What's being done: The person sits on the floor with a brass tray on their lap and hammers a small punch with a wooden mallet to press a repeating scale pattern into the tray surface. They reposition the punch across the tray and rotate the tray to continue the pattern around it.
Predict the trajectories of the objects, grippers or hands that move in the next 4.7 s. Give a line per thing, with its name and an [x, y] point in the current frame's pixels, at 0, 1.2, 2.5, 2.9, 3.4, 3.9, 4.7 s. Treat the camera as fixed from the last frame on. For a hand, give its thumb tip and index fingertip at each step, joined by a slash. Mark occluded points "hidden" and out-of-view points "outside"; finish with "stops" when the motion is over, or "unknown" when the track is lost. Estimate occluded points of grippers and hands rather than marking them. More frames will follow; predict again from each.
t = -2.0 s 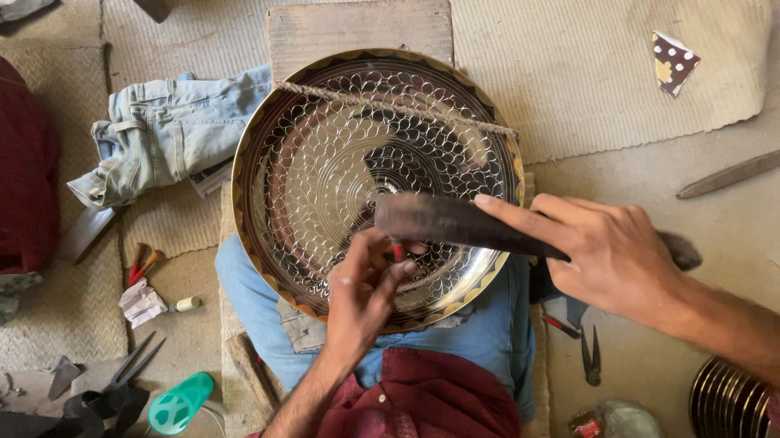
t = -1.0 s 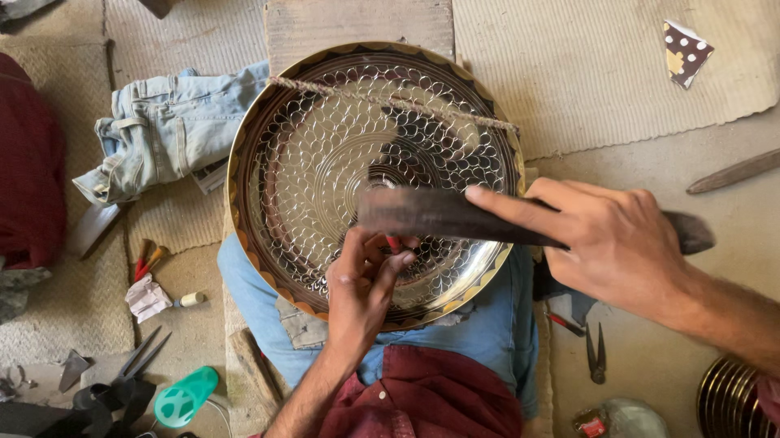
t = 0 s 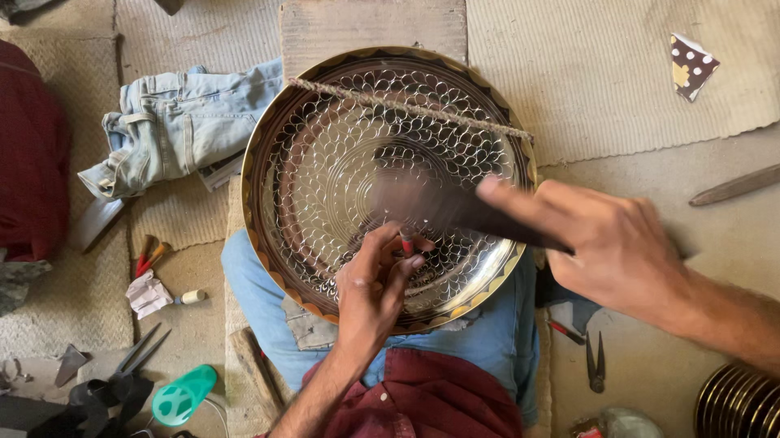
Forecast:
dark wooden mallet: [512, 219] [535, 220] [499, 198] [494, 203] [544, 229] [496, 206] [662, 274]
small red metal punch: [407, 245] [404, 259] [403, 258] [404, 258] [404, 258] [362, 244] [480, 269]
left hand: [416, 258]/[408, 227] [417, 279]/[396, 242] [414, 277]/[396, 243] [414, 274]/[398, 239] [413, 275]/[403, 244] [385, 253]/[363, 225] [473, 289]/[497, 256]
right hand: [552, 230]/[491, 189] [583, 236]/[511, 188] [565, 253]/[496, 158] [563, 246]/[491, 161] [582, 252]/[491, 195] [540, 239]/[535, 174] [580, 317]/[638, 280]

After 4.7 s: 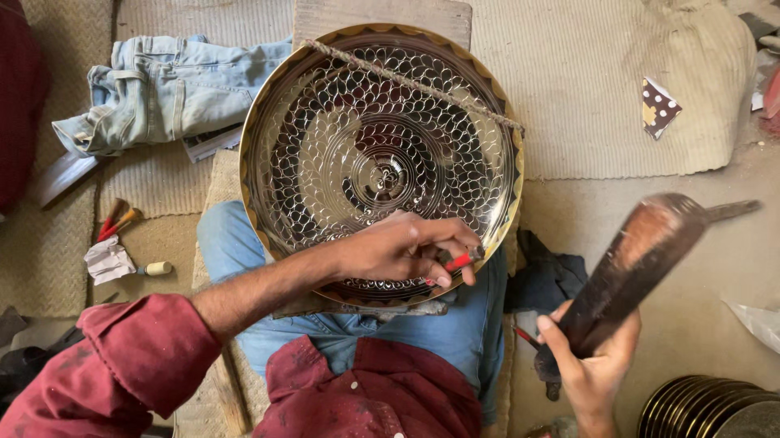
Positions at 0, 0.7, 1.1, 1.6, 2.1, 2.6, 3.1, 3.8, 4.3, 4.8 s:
dark wooden mallet: [622, 286] [560, 279] [557, 280] [597, 264] [561, 267] [686, 245] [559, 232] [591, 221] [553, 257] [534, 233]
small red metal punch: [458, 263] [461, 266] [461, 266] [463, 265] [466, 258] [461, 250] [462, 248] [460, 251] [461, 249] [450, 230]
left hand: [450, 281]/[476, 251] [454, 277]/[489, 255] [452, 284]/[482, 257] [453, 279]/[490, 257] [457, 280]/[484, 246] [458, 271]/[479, 228] [458, 272]/[477, 227] [456, 271]/[474, 228] [457, 270]/[481, 226] [447, 251]/[454, 218]
right hand: [546, 321]/[600, 290] [560, 326]/[581, 267] [569, 323]/[594, 260] [586, 323]/[596, 261] [571, 316]/[590, 257] [596, 281]/[689, 235] [550, 285]/[574, 217] [561, 280]/[579, 223] [567, 281]/[579, 212] [565, 280]/[560, 212]

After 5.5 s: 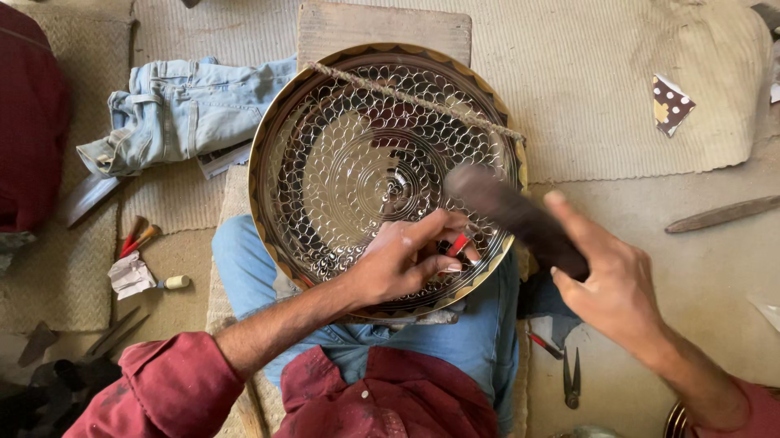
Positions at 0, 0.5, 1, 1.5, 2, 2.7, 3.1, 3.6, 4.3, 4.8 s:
dark wooden mallet: [524, 223] [582, 200] [553, 245] [535, 232] [563, 200] [563, 203] [562, 209] [540, 223] [526, 223] [560, 184]
small red metal punch: [458, 245] [461, 246] [461, 245] [455, 234] [458, 238] [460, 238] [461, 238] [458, 230] stops
right hand: [553, 272]/[561, 190] [563, 267]/[574, 194] [570, 268]/[572, 194] [570, 265]/[565, 199] [555, 261]/[579, 181] [572, 269]/[563, 192] [574, 269]/[562, 198] [567, 262]/[566, 192] [551, 248]/[558, 177] [549, 252]/[565, 167]

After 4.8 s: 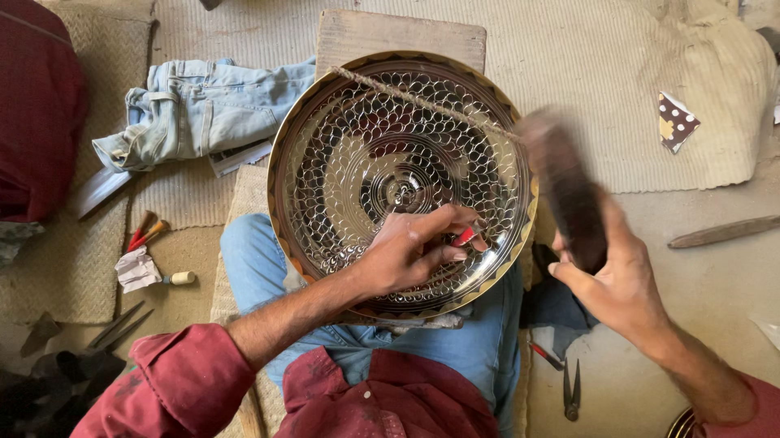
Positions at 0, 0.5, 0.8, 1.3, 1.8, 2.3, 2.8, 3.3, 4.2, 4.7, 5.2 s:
dark wooden mallet: [568, 195] [542, 233] [552, 210] [678, 176] [543, 235] [554, 211] [637, 174] [689, 177] [603, 258] [572, 264] [628, 253]
small red metal punch: [467, 236] [466, 236] [464, 228] [465, 230] [463, 233] [467, 229] [464, 221] [468, 220] [481, 241] stops
left hand: [463, 255]/[476, 214] [463, 255]/[478, 220] [464, 246]/[474, 210] [461, 247]/[475, 210] [460, 250]/[476, 218] [464, 248]/[478, 212] [463, 241]/[471, 205] [464, 240]/[478, 200] [472, 261]/[498, 227] [474, 261]/[506, 229] [473, 260]/[504, 229]
right hand: [555, 261]/[573, 178] [565, 258]/[565, 187] [565, 259]/[577, 185] [569, 242]/[607, 215] [565, 259]/[567, 189] [565, 263]/[578, 189] [574, 251]/[620, 179] [580, 247]/[668, 193] [559, 297]/[597, 251] [585, 311]/[614, 259] [582, 306]/[636, 240]

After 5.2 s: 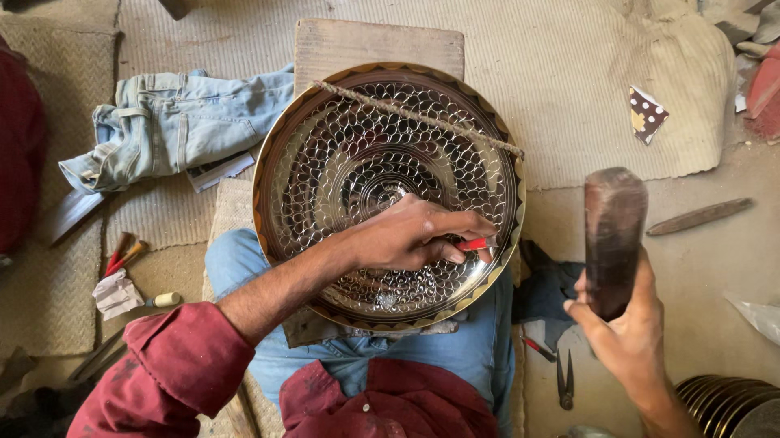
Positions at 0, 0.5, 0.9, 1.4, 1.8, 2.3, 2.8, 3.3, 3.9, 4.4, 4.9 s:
dark wooden mallet: [612, 246] [549, 257] [545, 245] [565, 238] [563, 192] [521, 234] [514, 204] [534, 187] [555, 183] [579, 262] [630, 269]
small red metal punch: [474, 245] [471, 241] [439, 203] [416, 229] [418, 229] [418, 230] [427, 229] [427, 228] [430, 221] [442, 207] [469, 226]
left hand: [465, 263]/[493, 231] [462, 258]/[490, 228] [439, 219]/[449, 187] [415, 242]/[417, 207] [416, 245]/[424, 212] [411, 246]/[421, 215] [425, 241]/[439, 207] [424, 245]/[433, 212] [428, 237]/[432, 202] [444, 221]/[452, 190] [463, 248]/[483, 205]
right hand: [572, 300]/[619, 233] [578, 294]/[589, 244] [528, 290]/[567, 243] [508, 286]/[542, 264] [553, 247]/[624, 192] [549, 249]/[513, 200] [536, 256]/[546, 178] [540, 247]/[564, 171] [547, 244]/[571, 171] [506, 279]/[553, 255] [562, 302]/[657, 275]

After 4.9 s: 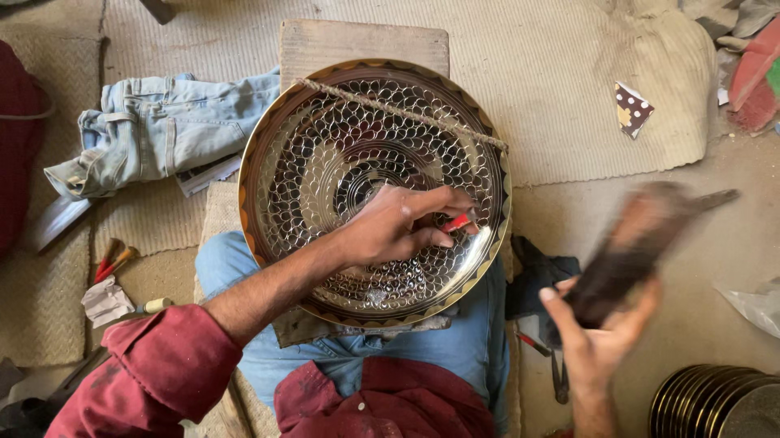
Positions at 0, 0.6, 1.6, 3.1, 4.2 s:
dark wooden mallet: [619, 262] [575, 210] [541, 211] [694, 314] [586, 263]
small red metal punch: [458, 223] [461, 222] [464, 221] [480, 244] [482, 249]
left hand: [453, 245]/[471, 201] [454, 246]/[470, 205] [458, 241]/[478, 201] [468, 268]/[492, 235] [472, 270]/[505, 238]
right hand: [553, 296]/[645, 266] [545, 277]/[587, 201] [563, 261]/[579, 200] [598, 321]/[708, 309] [566, 306]/[601, 261]

